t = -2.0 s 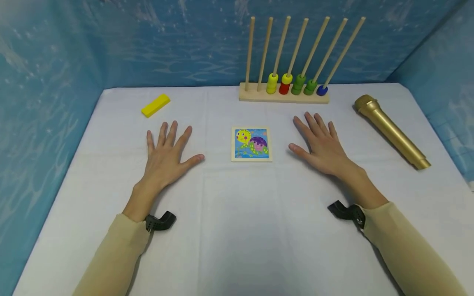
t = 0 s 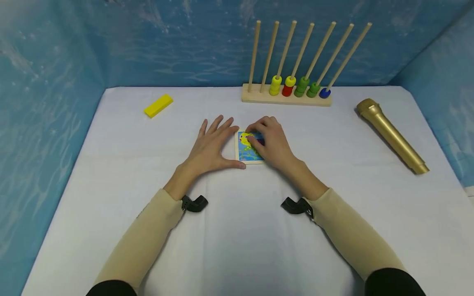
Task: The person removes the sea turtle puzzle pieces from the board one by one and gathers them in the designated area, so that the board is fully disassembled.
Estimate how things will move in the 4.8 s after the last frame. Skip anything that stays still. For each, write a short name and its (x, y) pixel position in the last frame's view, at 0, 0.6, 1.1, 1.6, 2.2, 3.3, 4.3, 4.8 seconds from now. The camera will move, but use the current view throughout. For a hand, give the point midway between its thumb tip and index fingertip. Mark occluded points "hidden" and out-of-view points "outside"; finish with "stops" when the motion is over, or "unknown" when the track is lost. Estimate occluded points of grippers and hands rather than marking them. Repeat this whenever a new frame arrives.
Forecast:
blue corner puzzle piece with yellow turtle head: (244, 137) (244, 137) (244, 137) (244, 135) (244, 136) (278, 121) hidden hidden
right hand: (254, 135) (253, 135) (249, 137) (250, 135) (255, 129) (290, 112) (263, 128) (260, 130)

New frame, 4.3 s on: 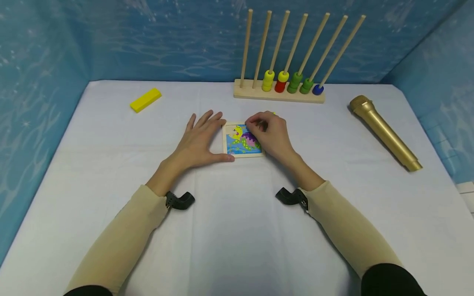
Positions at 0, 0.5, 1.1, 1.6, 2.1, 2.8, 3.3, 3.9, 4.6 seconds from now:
blue and yellow edge puzzle piece: (242, 129) (242, 129) (243, 128) (243, 129) (243, 129) (244, 128) (247, 122) (285, 110) (289, 114)
right hand: (255, 124) (252, 127) (249, 133) (246, 129) (248, 129) (249, 128) (253, 123) (298, 105) (304, 109)

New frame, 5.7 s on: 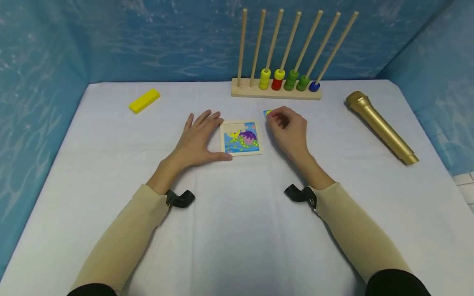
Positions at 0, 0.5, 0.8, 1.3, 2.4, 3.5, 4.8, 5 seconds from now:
blue corner puzzle piece with purple tab: (250, 127) (250, 127) (250, 127) (251, 130) (252, 131) (268, 117) (307, 111) (306, 112)
right hand: (278, 117) (263, 130) (260, 130) (259, 131) (259, 132) (278, 114) (314, 108) (316, 103)

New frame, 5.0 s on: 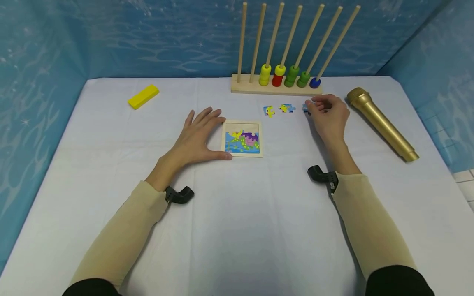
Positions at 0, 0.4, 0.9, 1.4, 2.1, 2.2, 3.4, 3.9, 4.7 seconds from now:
purple turtle shell puzzle piece: (253, 139) (253, 139) (253, 139) (252, 134) (252, 133) (252, 133) (262, 123) (299, 125) (313, 122)
right hand: (317, 100) (289, 108) (265, 126) (260, 136) (261, 134) (261, 133) (276, 119) (313, 118) (331, 114)

